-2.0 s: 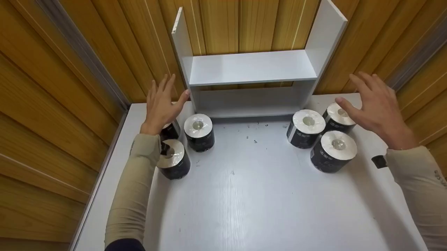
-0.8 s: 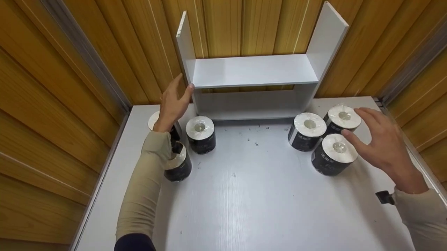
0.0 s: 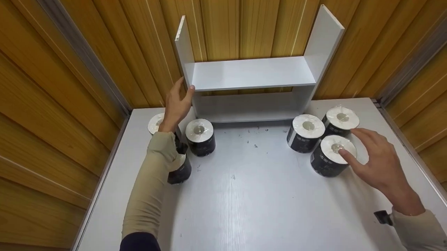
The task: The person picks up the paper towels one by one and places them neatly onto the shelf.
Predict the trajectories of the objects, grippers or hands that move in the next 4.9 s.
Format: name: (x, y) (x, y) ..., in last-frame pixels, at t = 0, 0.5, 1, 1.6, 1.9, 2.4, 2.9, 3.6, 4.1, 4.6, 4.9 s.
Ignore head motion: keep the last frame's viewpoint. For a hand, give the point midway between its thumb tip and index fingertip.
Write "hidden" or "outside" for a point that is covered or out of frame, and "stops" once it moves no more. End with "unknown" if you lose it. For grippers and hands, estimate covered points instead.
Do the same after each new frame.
right hand: (350, 144) (347, 155) (343, 161) (343, 164) (339, 165) (335, 162) (332, 158) (333, 157) (333, 158) (337, 157) (339, 155)

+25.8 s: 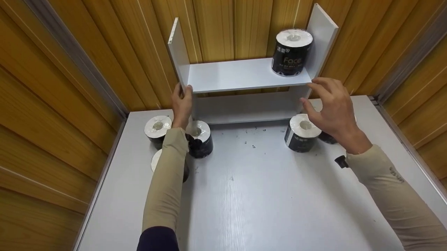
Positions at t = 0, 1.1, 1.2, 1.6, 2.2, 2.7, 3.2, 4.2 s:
right hand: (309, 95) (311, 110) (312, 111) (312, 118) (309, 126) (307, 131) (307, 136) (303, 134)

